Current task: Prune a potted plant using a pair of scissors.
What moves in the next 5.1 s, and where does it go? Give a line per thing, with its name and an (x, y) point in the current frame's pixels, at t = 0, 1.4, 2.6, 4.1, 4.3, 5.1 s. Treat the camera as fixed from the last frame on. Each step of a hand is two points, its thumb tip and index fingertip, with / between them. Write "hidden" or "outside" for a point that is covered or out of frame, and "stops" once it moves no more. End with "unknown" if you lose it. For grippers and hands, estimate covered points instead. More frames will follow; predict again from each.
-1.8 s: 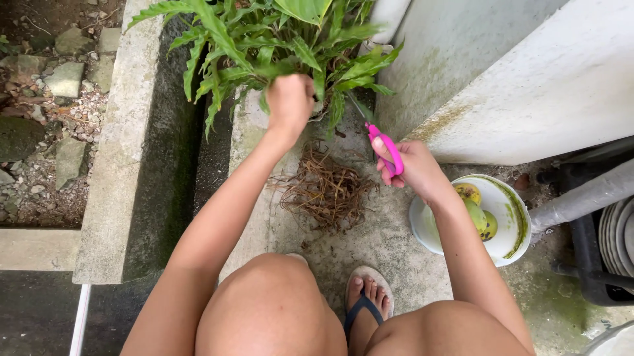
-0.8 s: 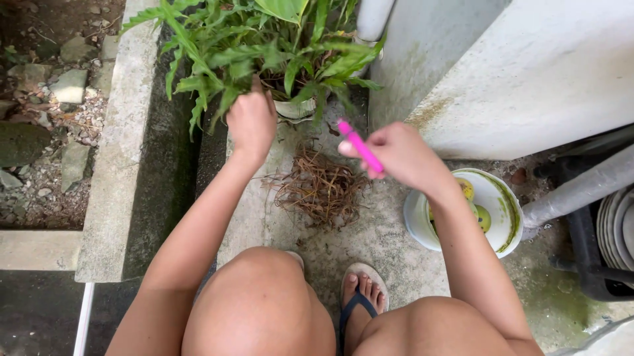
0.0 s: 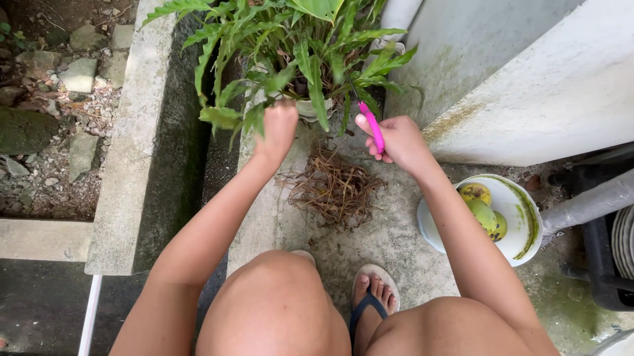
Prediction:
pink-handled scissors: (367, 116) (364, 118) (364, 126) (352, 106) (351, 108) (350, 112)
left hand: (285, 105)/(280, 104) (310, 90)/(311, 85) (314, 213)/(320, 185) (279, 113)/(276, 85) (286, 104)/(279, 91) (289, 88)/(300, 77)
right hand: (360, 119)/(371, 147) (357, 121)/(368, 151) (358, 130)/(368, 157) (344, 106)/(355, 135) (344, 109)/(355, 138) (341, 112)/(355, 140)

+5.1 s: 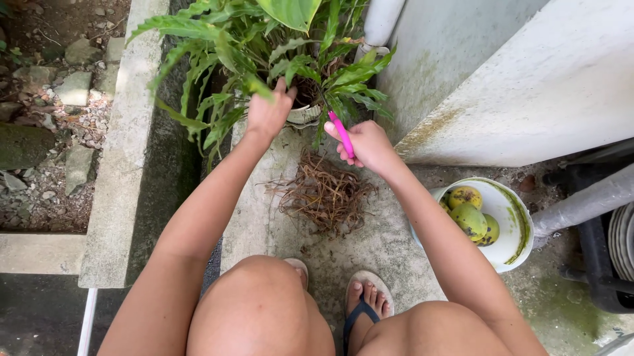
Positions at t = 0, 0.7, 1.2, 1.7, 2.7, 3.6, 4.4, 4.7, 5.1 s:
pink-handled scissors: (337, 125) (337, 128) (337, 130) (350, 134) (311, 156) (320, 158) (305, 143) (295, 138) (316, 106)
left hand: (279, 100)/(290, 89) (299, 127)/(309, 115) (295, 82)/(299, 81) (331, 230)/(341, 220) (257, 79)/(260, 74) (242, 109)/(241, 102) (301, 222)/(322, 204) (258, 121)/(245, 97) (256, 139)/(246, 121)
right hand: (328, 126)/(343, 152) (328, 130)/(343, 156) (329, 133)/(344, 159) (344, 137)/(356, 164) (302, 161)/(328, 166) (309, 166)/(334, 167) (293, 156)/(326, 165) (284, 153)/(313, 165) (307, 112)/(323, 134)

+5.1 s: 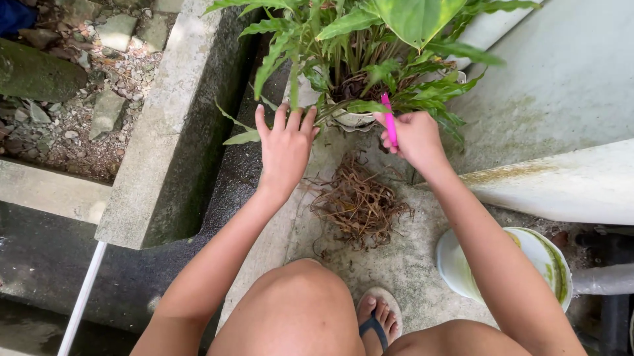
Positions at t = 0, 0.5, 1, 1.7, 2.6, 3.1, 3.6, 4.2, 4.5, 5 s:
pink-handled scissors: (387, 109) (370, 157) (432, 168) (412, 117) (403, 160) (398, 141) (415, 132) (404, 156) (402, 149) (401, 149)
left hand: (316, 129)/(310, 108) (344, 126)/(328, 99) (378, 67)/(398, 42) (357, 136)/(368, 120) (338, 113)/(356, 91) (333, 117)/(355, 93) (333, 120)/(354, 101) (340, 123)/(358, 101) (352, 117)/(366, 102) (364, 113)/(372, 100)
right hand: (378, 114)/(385, 139) (358, 157)/(378, 175) (420, 174)/(434, 202) (402, 127)/(427, 142) (392, 165)/(410, 191) (390, 148)/(399, 171) (409, 132)/(409, 158) (411, 155)/(401, 182) (410, 142)/(396, 172) (399, 155)/(393, 176)

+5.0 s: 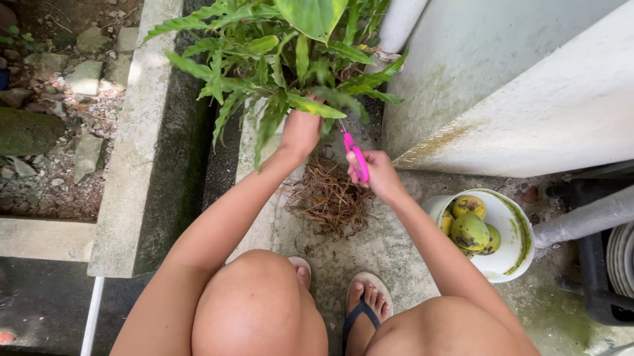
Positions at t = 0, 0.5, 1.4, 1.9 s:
pink-handled scissors: (351, 145) (365, 161) (353, 192) (351, 174)
left hand: (314, 118)/(319, 105) (309, 100)/(316, 105) (296, 167)/(293, 158) (289, 173)/(291, 162)
right hand: (348, 151)/(351, 172) (363, 168)/(367, 191) (346, 202)/(378, 200) (343, 186)/(374, 179)

